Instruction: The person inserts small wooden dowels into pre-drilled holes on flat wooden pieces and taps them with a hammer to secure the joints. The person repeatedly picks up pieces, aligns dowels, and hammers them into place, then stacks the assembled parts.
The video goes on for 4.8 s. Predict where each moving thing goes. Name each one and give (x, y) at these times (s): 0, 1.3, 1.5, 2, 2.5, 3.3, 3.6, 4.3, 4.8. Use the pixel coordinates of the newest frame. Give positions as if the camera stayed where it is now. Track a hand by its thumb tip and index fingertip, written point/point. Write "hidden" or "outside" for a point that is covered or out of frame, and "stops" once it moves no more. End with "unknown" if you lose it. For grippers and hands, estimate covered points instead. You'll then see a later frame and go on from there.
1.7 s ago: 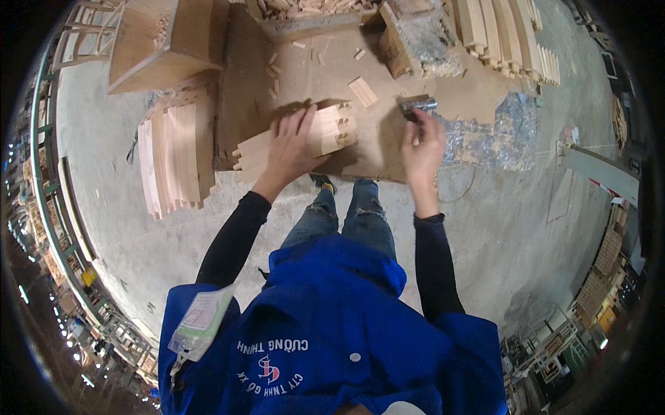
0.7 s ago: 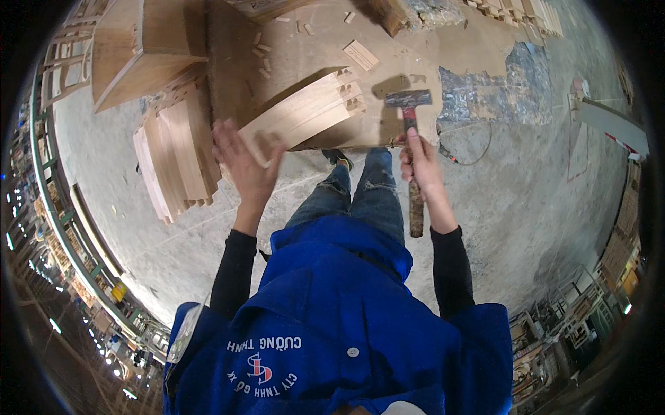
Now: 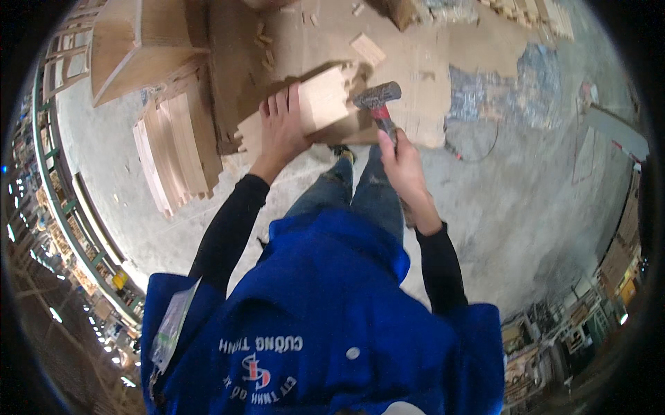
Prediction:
hammer with red-banded wooden handle: (390, 135) (481, 93) (442, 108) (388, 122) (407, 134) (465, 150) stops
bundle of curved wooden rails: (299, 110) (297, 111) (299, 126) (298, 128) (296, 129) (307, 119) (291, 125) (303, 168) (298, 197)
small rectangular wooden block: (367, 49) (367, 49) (367, 49) (367, 49) (367, 49) (367, 49) (369, 46) outside outside
left hand: (327, 125)/(294, 82) (323, 131)/(296, 87) (319, 144)/(303, 97) (317, 147)/(299, 101) (318, 140)/(299, 96) (320, 151)/(281, 95) (318, 179)/(244, 94) (314, 246)/(239, 103) (314, 281)/(227, 116)
right hand: (383, 133)/(391, 139) (502, 88)/(463, 99) (455, 105)/(436, 122) (389, 117)/(392, 132) (414, 133)/(404, 147) (402, 71)/(411, 48) (375, 51)/(381, 37) (493, 5)/outside (532, 20)/outside

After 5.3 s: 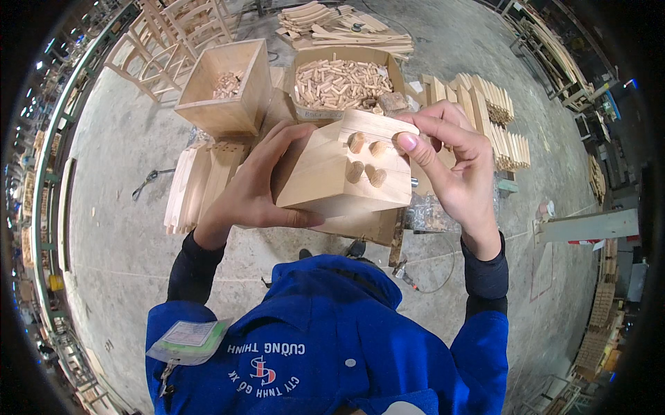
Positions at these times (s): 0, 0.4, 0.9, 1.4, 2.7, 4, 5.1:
hammer with red-banded wooden handle: (400, 220) (400, 220) (400, 220) (400, 220) (375, 246) (379, 212) (357, 185)
bundle of curved wooden rails: (330, 178) (329, 175) (328, 167) (327, 167) (305, 205) (304, 201) (455, 186)
small rectangular wooden block: (379, 131) (377, 127) (372, 139) (372, 140) (366, 182) stops
left hand: (312, 223)/(313, 132) (317, 220)/(318, 130) (324, 205)/(317, 125) (329, 203)/(324, 128) (321, 220)/(313, 183) (317, 217)/(313, 179) (445, 148)/(445, 146)
right hand: (398, 143)/(397, 123) (398, 135)/(398, 117) (392, 144)/(391, 125) (391, 145)/(388, 126) (378, 236)/(370, 249) (374, 212)/(383, 214) (462, 194)/(438, 188)

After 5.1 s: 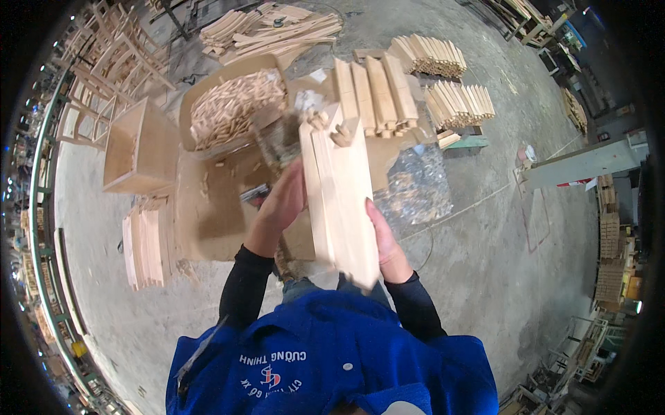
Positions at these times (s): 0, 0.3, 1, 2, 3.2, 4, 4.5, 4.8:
hammer with red-banded wooden handle: (260, 205) (260, 205) (260, 205) (260, 205) (260, 205) (263, 220) stops
bundle of curved wooden rails: (341, 197) (374, 186) (391, 82) (392, 79) (374, 81) stops
bundle of curved wooden rails: hidden hidden hidden hidden hidden (164, 240) (178, 241) (180, 241)
left hand: (302, 165)/(323, 151) (345, 155)/(367, 152) (382, 57)/(385, 68) (398, 101)/(376, 91) unknown
right hand: (357, 202)/(333, 197) (383, 185)/(358, 186) (398, 91)/(400, 90) (403, 95)/(406, 80) (326, 211)/(327, 201) (285, 235)/(295, 221) stops

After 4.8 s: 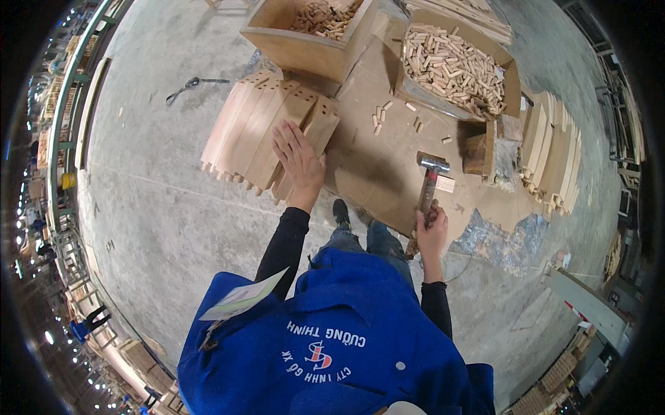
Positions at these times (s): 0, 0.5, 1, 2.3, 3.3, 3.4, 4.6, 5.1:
hammer with red-banded wooden handle: (426, 195) (429, 194) (469, 229) (475, 220) stops
bundle of curved wooden rails: (306, 148) (303, 147) (370, 180) (375, 180) (376, 182) (376, 182) (381, 182) (381, 180)
handful of wooden dowels: hidden hidden hidden hidden (417, 119) (416, 116) hidden (454, 166)
left hand: (323, 154)/(291, 122) (321, 159)/(296, 120) (379, 198)/(393, 160) (377, 196)/(369, 164) (376, 197)/(369, 164) (376, 197)/(369, 164) (375, 198)/(368, 164) (380, 206)/(382, 159)
right hand: (419, 213)/(433, 207) (420, 211)/(434, 206) (458, 244)/(470, 241) (376, 120)/(375, 104) (423, 114)/(420, 103) (422, 114)/(418, 103) (438, 125)/(438, 124) (455, 166)/(450, 166)

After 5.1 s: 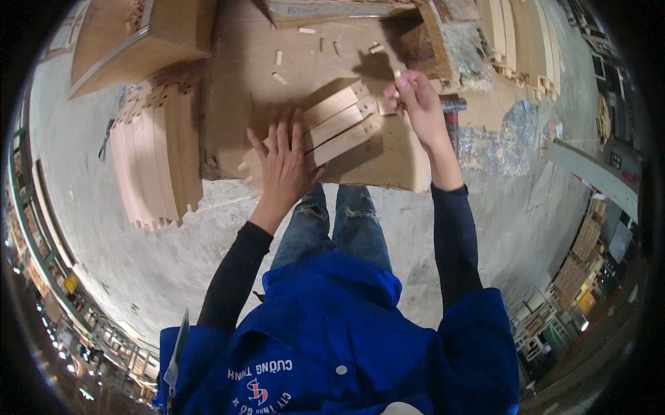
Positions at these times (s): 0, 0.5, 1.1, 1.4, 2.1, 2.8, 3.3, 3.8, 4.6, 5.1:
hammer with red-banded wooden handle: (453, 124) (453, 124) (453, 124) (453, 124) (453, 124) (453, 124) (453, 124) (453, 124) (453, 124) (433, 194)
bundle of curved wooden rails: (312, 135) (303, 139) (303, 140) (303, 140) (304, 141) (304, 144) (304, 142) (304, 142) (303, 142) (324, 152)
handful of wooden dowels: (398, 79) (367, 139) (357, 138) (387, 119) (367, 119) (361, 123) (392, 108) (365, 107) hidden hidden
left hand: (325, 164)/(298, 112) (310, 164)/(313, 109) (310, 168)/(314, 110) unknown
right hand: (399, 79)/(392, 81) (366, 140)/(367, 138) (365, 141)/(366, 135) (379, 126)/(380, 117) (370, 115)/(369, 116) (369, 125)/(372, 121) (385, 103)/(382, 97) (371, 109)/(371, 106) (423, 119)/(436, 118) (433, 172)/(417, 187)

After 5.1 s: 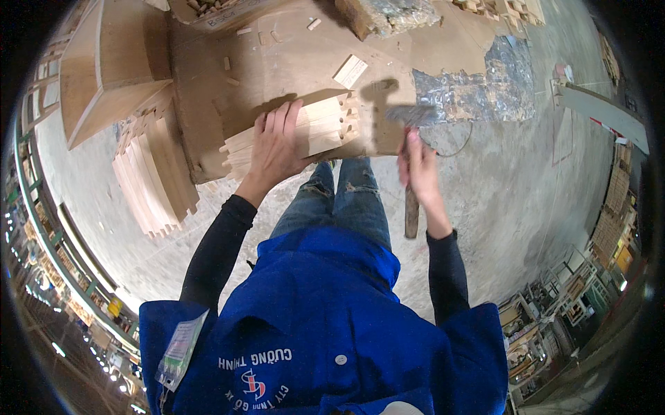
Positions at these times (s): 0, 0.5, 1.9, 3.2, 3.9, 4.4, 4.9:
hammer with red-banded wooden handle: (412, 154) (382, 171) (384, 128) (419, 102) stops
handful of wooden dowels: hidden hidden hidden hidden outside outside (386, 117)
right hand: (409, 130)/(399, 149) (370, 154)/(380, 146) (377, 111)/(382, 110) outside outside outside (370, 113)/(367, 118)

